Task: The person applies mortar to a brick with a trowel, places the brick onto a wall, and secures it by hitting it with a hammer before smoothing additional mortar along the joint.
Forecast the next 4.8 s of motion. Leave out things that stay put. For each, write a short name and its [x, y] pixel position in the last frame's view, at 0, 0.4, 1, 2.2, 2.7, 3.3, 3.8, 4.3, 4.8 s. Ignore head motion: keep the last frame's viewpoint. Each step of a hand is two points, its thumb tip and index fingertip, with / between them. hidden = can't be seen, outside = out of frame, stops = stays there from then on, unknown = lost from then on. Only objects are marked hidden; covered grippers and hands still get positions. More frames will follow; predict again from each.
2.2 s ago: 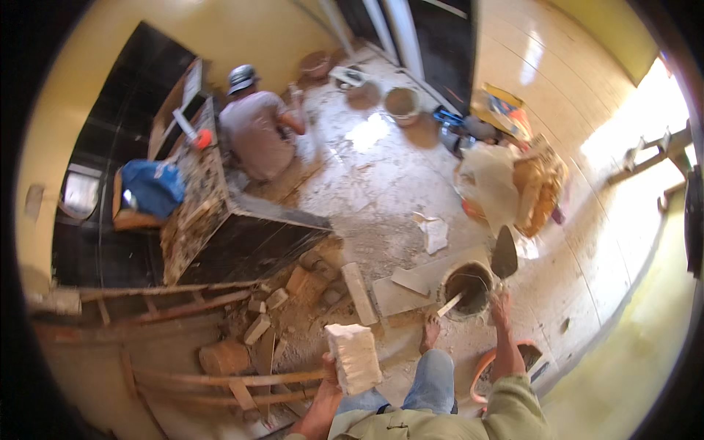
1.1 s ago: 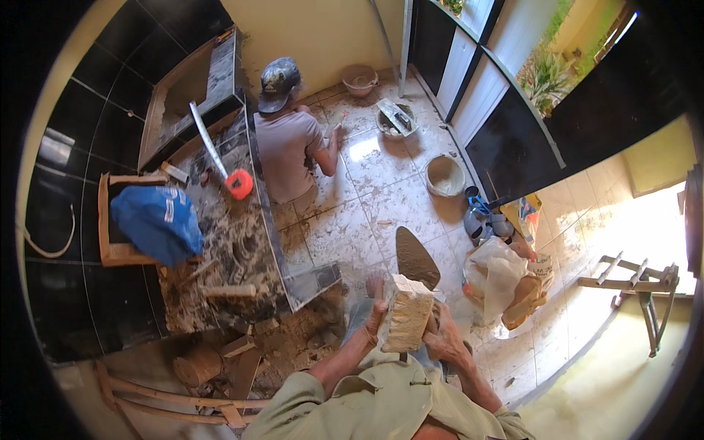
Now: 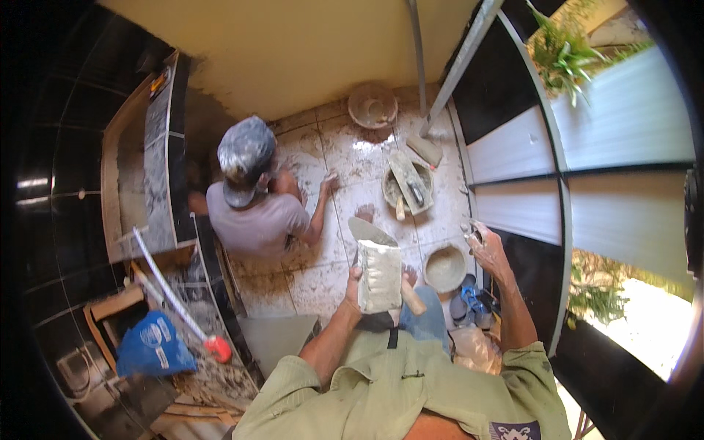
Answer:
pale brick: [380, 277] [364, 229] [366, 241] [366, 248] [367, 244] [353, 255] [402, 320] [429, 353] [426, 365]
trowel with wooden handle: [372, 233] [355, 197] [354, 215] [356, 219] [357, 213] [372, 271] [418, 325] [457, 349] [455, 356]
white plastic cup: hidden hidden [368, 104] [360, 106] [366, 103] [475, 265] [435, 433] outside outside
left hand: [357, 270]/[392, 257] [347, 221]/[377, 220] [341, 234]/[363, 237] [342, 239]/[362, 244] [349, 236]/[370, 237] [344, 246]/[363, 245] [379, 336]/[388, 324] [429, 361]/[426, 346] [436, 370]/[430, 356]
right hand: [470, 239]/[473, 224] [411, 147]/[411, 145] [373, 110]/[369, 110] [369, 113]/[371, 112] [377, 126]/[377, 119] [441, 286]/[451, 279] [409, 412]/[413, 415] [384, 438]/[382, 438] [381, 434]/[378, 434]

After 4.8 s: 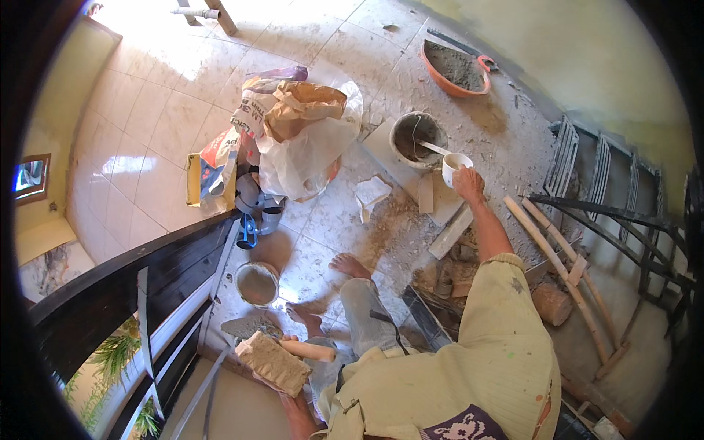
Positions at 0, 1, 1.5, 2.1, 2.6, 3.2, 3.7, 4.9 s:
pale brick: [273, 364] [280, 362] [283, 371] [290, 388] [295, 404] [291, 404] [264, 394] [265, 228]
trowel with wooden handle: [253, 329] [260, 326] [256, 334] [257, 381] [280, 400] [281, 398] [234, 387] [456, 163]
white plastic cup: [456, 169] [459, 177] [431, 213] [265, 303] [245, 359] [243, 372] [243, 372] hidden
left hand: [262, 373]/[269, 356] [274, 384]/[285, 368] [259, 369]/[275, 347] [280, 401]/[284, 372] [294, 414]/[289, 392] [290, 413]/[287, 393] [256, 406]/[256, 383] [242, 219]/[279, 199]
right hand: [455, 175]/[460, 172] [457, 181]/[463, 182] [437, 234]/[438, 227] [309, 270]/[301, 266] [265, 336]/[262, 333] [261, 352]/[260, 346] [253, 391]/[260, 392] [451, 215]/[451, 218]

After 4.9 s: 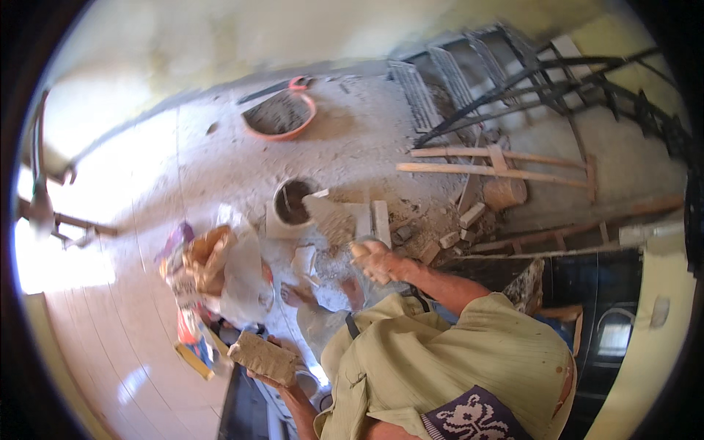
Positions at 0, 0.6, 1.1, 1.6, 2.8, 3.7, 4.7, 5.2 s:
pale brick: [264, 359] [284, 231] [406, 194] [452, 181] [405, 174] [418, 176] [414, 181] [406, 188]
trowel with wooden handle: [331, 220] [379, 132] [365, 105] [310, 133] hidden [255, 178] [318, 238] [304, 195]
flat wooden stirring stick: [319, 194] [319, 194] [319, 194] [319, 194] hidden [304, 179] [334, 219] [336, 214]
left hand: [248, 365]/[256, 337] [265, 231]/[279, 211] [407, 209]/[384, 188] [466, 192]/[436, 185] [414, 176]/[406, 181] [427, 176]/[416, 185] [425, 180]/[416, 189] [416, 188]/[406, 198]
right hand: [356, 257]/[359, 254] [394, 163]/[391, 159] [388, 120]/[387, 117] [338, 137]/[332, 138] [303, 190]/[301, 197] [280, 170]/[272, 169] [329, 220]/[324, 220] [316, 167]/[310, 166]

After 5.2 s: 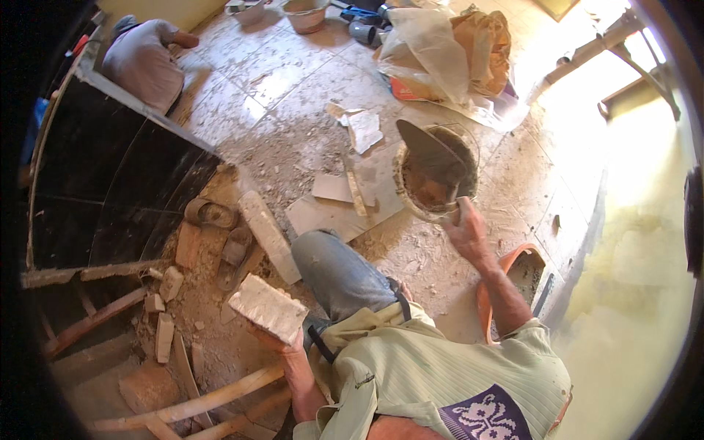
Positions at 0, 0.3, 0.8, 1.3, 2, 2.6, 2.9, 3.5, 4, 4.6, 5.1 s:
pale brick: [268, 309] [268, 311] [277, 312] [284, 298] [284, 300] [290, 280] [295, 274] [292, 272] [287, 282] [285, 291] [289, 293]
trowel with wooden handle: [432, 155] [449, 177] [445, 187] [439, 186] [446, 183] [432, 177] [438, 172] [438, 172] [432, 181] [441, 167] [440, 181]
left hand: [251, 320]/[258, 294] [246, 318]/[262, 290] [255, 317]/[269, 293] [262, 306]/[271, 286] [260, 308]/[269, 287] [272, 280]/[286, 261] [285, 266]/[299, 249] [284, 256]/[299, 240] [276, 269]/[289, 254] [298, 298]/[282, 275] [268, 290]/[277, 276]
right hand: [448, 216]/[457, 210] [479, 201]/[480, 196] [468, 208]/[467, 205] [462, 190]/[460, 187] [464, 209]/[465, 204] [450, 198]/[451, 196] [453, 193]/[456, 188] [451, 190]/[454, 184] [446, 205]/[446, 199] [459, 188]/[460, 183] [467, 197]/[466, 194]

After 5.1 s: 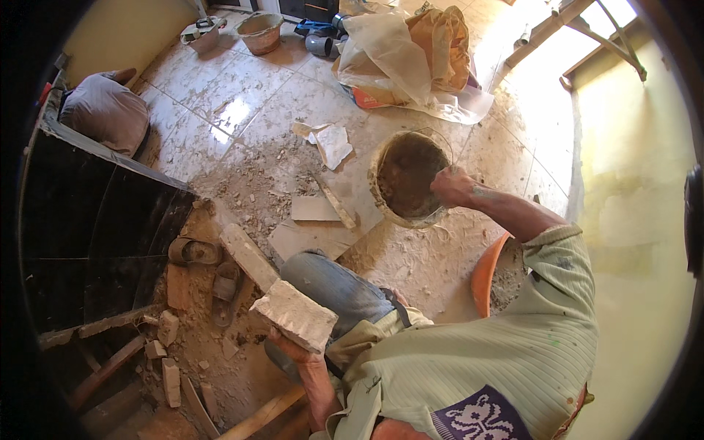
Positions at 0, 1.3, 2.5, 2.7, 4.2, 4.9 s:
pale brick: [294, 316] [303, 269] [336, 216] [356, 201] [359, 191] [375, 204]
trowel with wooden handle: [419, 181] [427, 165] [428, 185] [433, 182] [428, 200] [421, 187]
left hand: [273, 318]/[279, 302] [278, 279]/[293, 254] [313, 217]/[331, 199] [330, 202]/[349, 184] [340, 188]/[362, 169] [345, 197]/[375, 182]
right hand: [448, 193]/[447, 190] [448, 178]/[449, 174] [451, 233]/[452, 233] [468, 241]/[467, 237] [473, 227]/[473, 217] [472, 195]/[471, 189]

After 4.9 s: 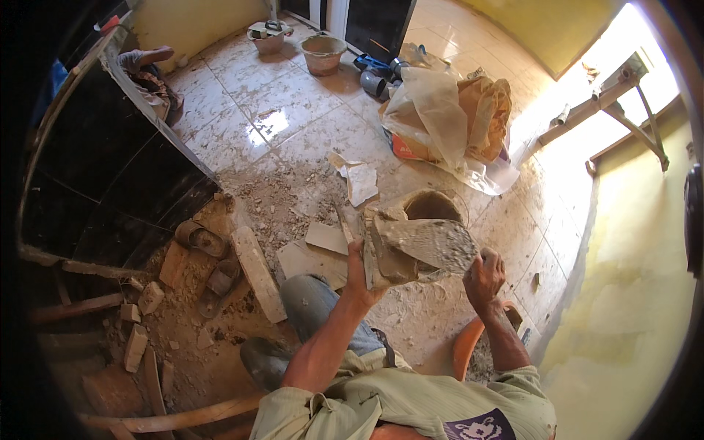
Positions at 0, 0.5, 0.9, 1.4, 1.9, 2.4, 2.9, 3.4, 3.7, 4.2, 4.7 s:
pale brick: [387, 249] [364, 263] [364, 279] [344, 277] [350, 269] [374, 262] [388, 263] [378, 257] [381, 258] [375, 261] [369, 255]
trowel with wooden handle: [431, 243] [452, 236] [437, 234] [435, 235] [428, 246] [439, 236] [424, 227] [436, 259] [435, 200] [430, 233] [442, 236]
left hand: [363, 236]/[392, 229] [335, 249]/[372, 239] [341, 282]/[362, 255] [320, 276]/[341, 259] [329, 273]/[344, 252] [358, 270]/[373, 251] [376, 269]/[387, 243] [368, 269]/[379, 241] [371, 283]/[376, 244] [357, 264]/[381, 241] [350, 257]/[368, 235]
right hand: [475, 261]/[476, 255] [487, 263]/[487, 259] [468, 256]/[467, 246] [448, 256]/[449, 254] [447, 269]/[452, 272] [474, 280]/[476, 275] [494, 269]/[491, 251] [493, 288]/[491, 274] [492, 246]/[491, 234] [493, 261]/[493, 253] [469, 259]/[470, 250]

